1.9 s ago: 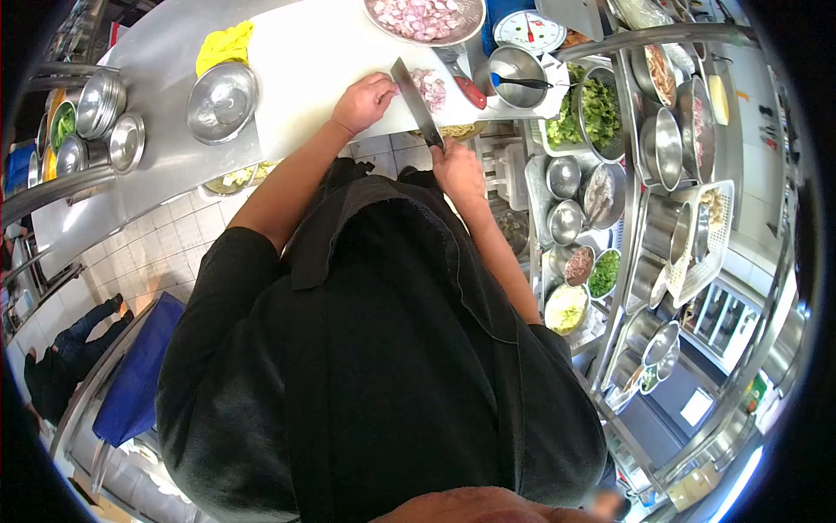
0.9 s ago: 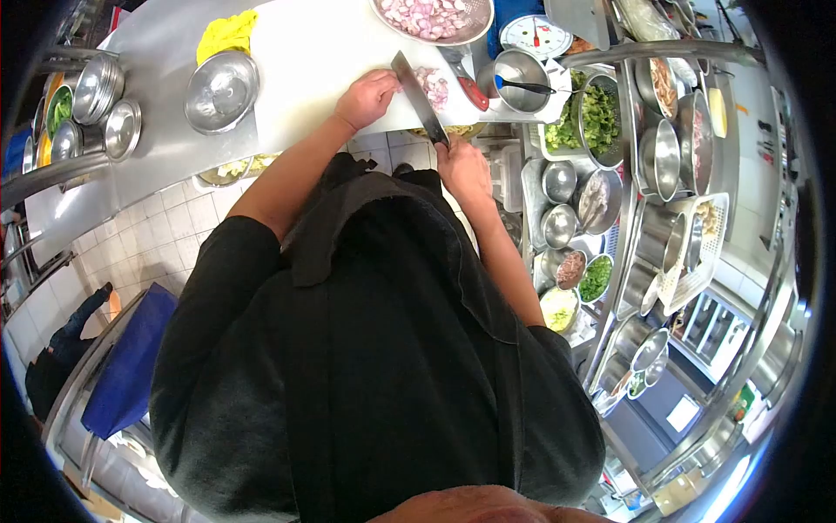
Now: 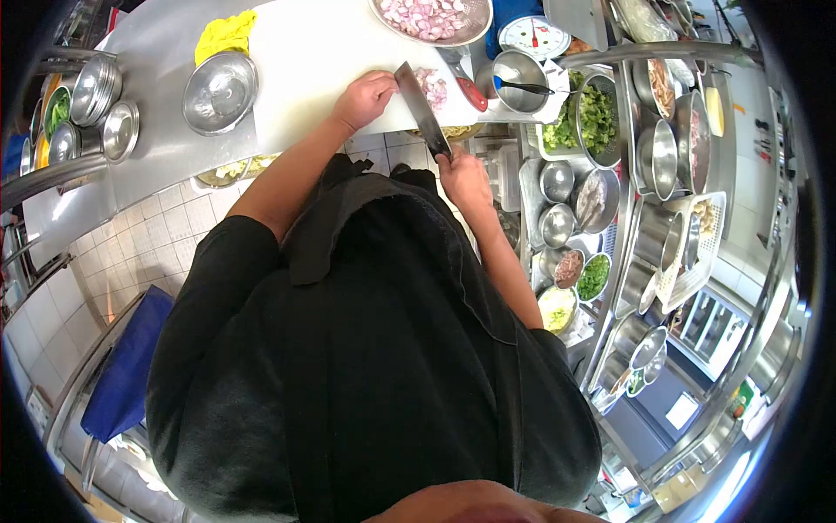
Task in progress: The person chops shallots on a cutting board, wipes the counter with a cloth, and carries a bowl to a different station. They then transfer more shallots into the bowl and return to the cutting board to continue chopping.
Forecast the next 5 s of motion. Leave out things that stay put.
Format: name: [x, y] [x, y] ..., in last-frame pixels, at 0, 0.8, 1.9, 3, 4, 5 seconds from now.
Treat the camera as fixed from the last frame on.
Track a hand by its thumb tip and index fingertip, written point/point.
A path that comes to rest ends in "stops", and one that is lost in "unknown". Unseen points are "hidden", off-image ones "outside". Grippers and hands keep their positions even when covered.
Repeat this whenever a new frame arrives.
steel cleaver: [423, 111] [436, 96] [473, 136] [447, 122] [472, 42] [433, 105]
small pile of chopped shallots: [432, 88] [432, 88] [432, 88] [437, 94] outside hidden
left hand: [392, 89]/[395, 87] [384, 97]/[389, 86] [403, 82]/[401, 71] [449, 110]/[438, 67] outside [236, 72]/[225, 66]
right hand: [441, 157]/[450, 159] [465, 147]/[471, 139] [475, 178]/[477, 182] [442, 154]/[441, 163] [457, 81]/[464, 89] [445, 152]/[457, 146]

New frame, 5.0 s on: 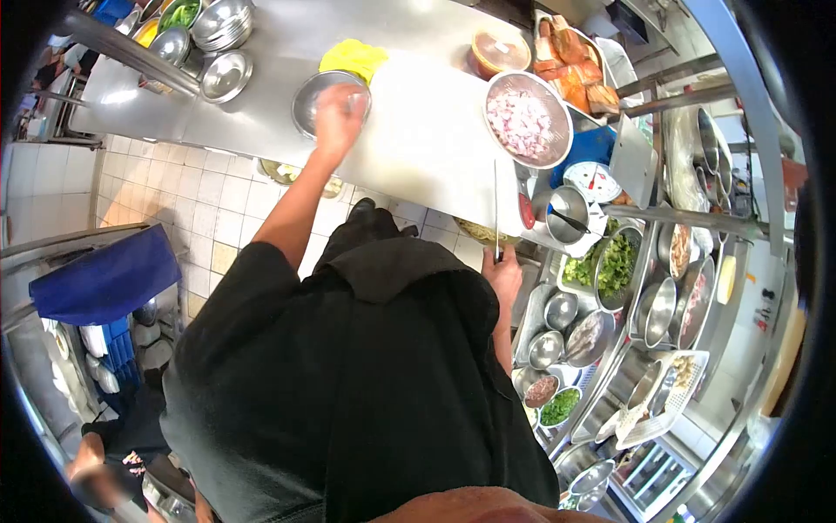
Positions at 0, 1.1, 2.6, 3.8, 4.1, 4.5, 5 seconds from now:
steel cleaver: [496, 209] [477, 168] [445, 142] [445, 142] [445, 142] [445, 142] hidden
empty steel bowl: [327, 105] [256, 55] [214, 225] [220, 249] [205, 269] [195, 296] [171, 257]
yellow cloth: [354, 59] [354, 59] [341, 78] [338, 91] [240, 181] [298, 107] [194, 127]
left hand: [363, 100]/[357, 89] [239, 77]/[238, 80] [208, 250]/[208, 247] [218, 269]/[220, 267] [206, 289]/[207, 287] [201, 314]/[202, 313] [174, 274]/[175, 272]
right hand: [489, 250]/[499, 250] [466, 215]/[479, 198] [320, 92]/[328, 68] [322, 101]/[326, 85] [227, 168]/[240, 170] [274, 122]/[288, 107] [185, 144]/[186, 132]

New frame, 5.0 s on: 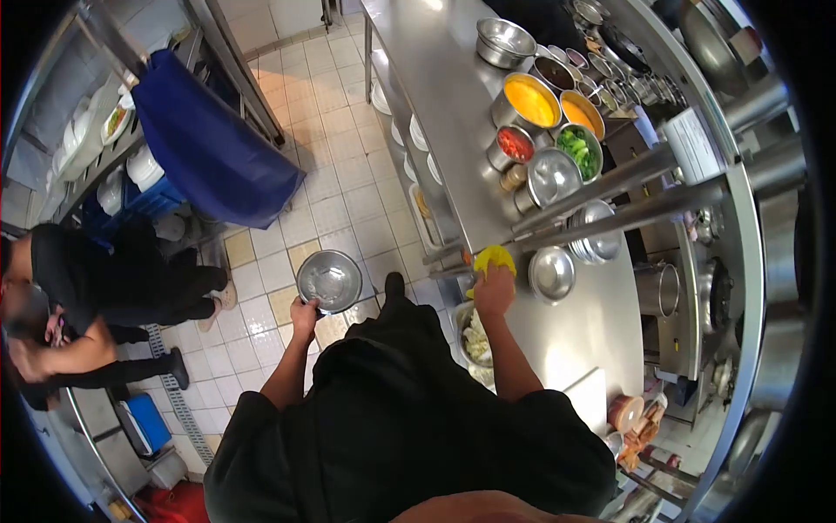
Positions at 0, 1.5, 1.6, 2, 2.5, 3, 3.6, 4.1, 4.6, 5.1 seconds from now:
empty steel bowl: [328, 281] [308, 90] [310, 70] [317, 44] [315, 15] outside outside outside outside outside
yellow cloth: [494, 264] [444, 50] [410, 35] [399, 15] [398, 18] [406, 33] hidden hidden hidden hidden
left hand: [316, 300]/[315, 296] [294, 98]/[289, 104] [293, 76]/[289, 80] [302, 48]/[300, 52] [302, 18]/[302, 20] [303, 1]/[302, 4] outside outside outside outside
right hand: [480, 273]/[490, 264] [435, 54]/[446, 52] [402, 42]/[411, 38] [393, 22]/[398, 17] [394, 24]/[405, 22] [402, 38]/[413, 40] outside/[421, 0] outside outside outside

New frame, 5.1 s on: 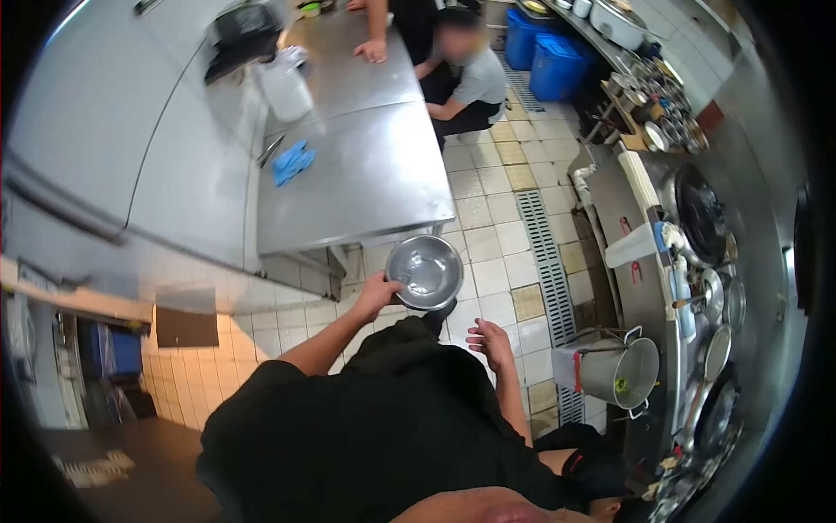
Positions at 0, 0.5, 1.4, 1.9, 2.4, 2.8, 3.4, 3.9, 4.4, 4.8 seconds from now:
empty steel bowl: [425, 272] [527, 220] [538, 110] [557, 65] [531, 42] [512, 28] [503, 1] outside outside outside
left hand: [401, 286]/[400, 279] [506, 218]/[504, 216] [529, 113]/[526, 116] [548, 64]/[546, 66] [526, 43]/[524, 45] [510, 29]/[508, 32] [499, 1]/[498, 2] outside/[483, 0] outside outside
right hand: [480, 322]/[475, 322] [558, 248]/[547, 251] [580, 108]/[573, 113] [593, 90]/[588, 93] [578, 53]/[575, 56] [557, 30]/[555, 33] [559, 51]/[558, 54] [533, 22]/[534, 26] [518, 3]/[517, 6] [528, 8]/[528, 10]

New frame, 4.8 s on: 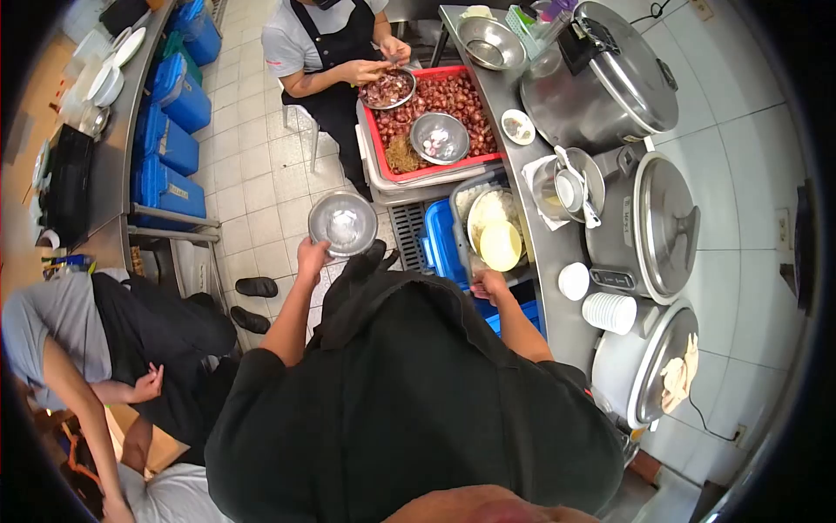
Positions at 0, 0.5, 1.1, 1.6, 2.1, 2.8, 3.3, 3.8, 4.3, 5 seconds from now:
empty steel bowl: [342, 224] [322, 211] [311, 238] [317, 233] [321, 238] [316, 240] [316, 235] [321, 227] [319, 232] [324, 242]
left hand: [326, 242]/[325, 239] [307, 226]/[306, 225] [301, 254]/[297, 256] [307, 251]/[305, 254] [312, 255]/[307, 257] [309, 258]/[306, 265] [308, 253]/[299, 261] [313, 246]/[302, 252] [309, 250]/[303, 257] [316, 259]/[312, 263]
right hand: [475, 271]/[474, 277] [445, 281]/[446, 284] [446, 251]/[448, 256] [453, 264]/[454, 268] [452, 253]/[452, 257] [458, 246]/[457, 253] [481, 226]/[478, 228] [472, 234]/[470, 239] [459, 237]/[458, 240] [454, 228]/[454, 232]

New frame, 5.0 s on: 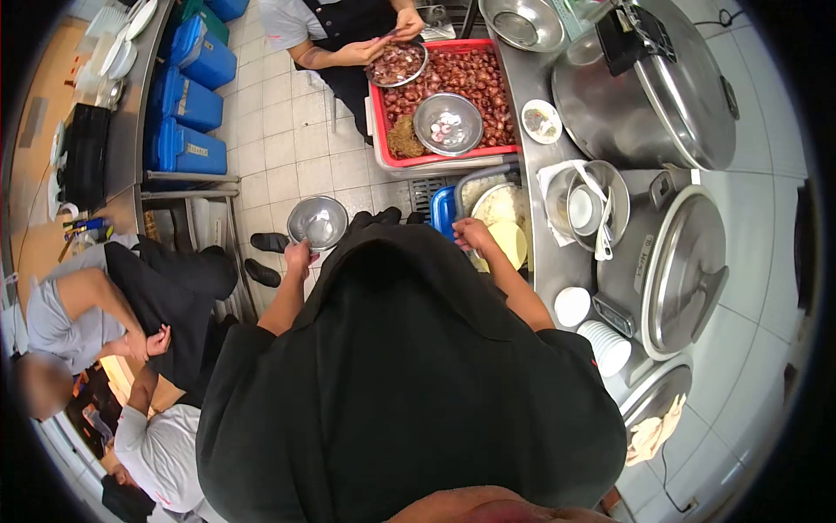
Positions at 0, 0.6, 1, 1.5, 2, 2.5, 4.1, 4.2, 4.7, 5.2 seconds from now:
empty steel bowl: [317, 222] [319, 221] [319, 225] [322, 214] [335, 201] [369, 179] [462, 143] [462, 143] hidden hidden
steel bowl with peeled shallots: [447, 124] [447, 124] [447, 124] [447, 124] [449, 126] [475, 182] [455, 387] [434, 419] [390, 456] [384, 483]
left hand: [307, 240]/[305, 242] [311, 240]/[308, 238] [311, 243]/[308, 243] [314, 235]/[312, 233] [322, 222]/[321, 219] [350, 197]/[350, 193] [436, 294]/[437, 282] [462, 356]/[461, 349] [443, 376]/[443, 368] [453, 427]/[458, 420]
right hand: [452, 224]/[453, 228] [455, 221]/[454, 224] [460, 190]/[455, 195] [464, 165]/[458, 171] [463, 145]/[461, 149] [491, 210]/[488, 209] [429, 402]/[429, 399] [409, 428]/[410, 425] [370, 457]/[372, 452] [370, 482]/[370, 480]

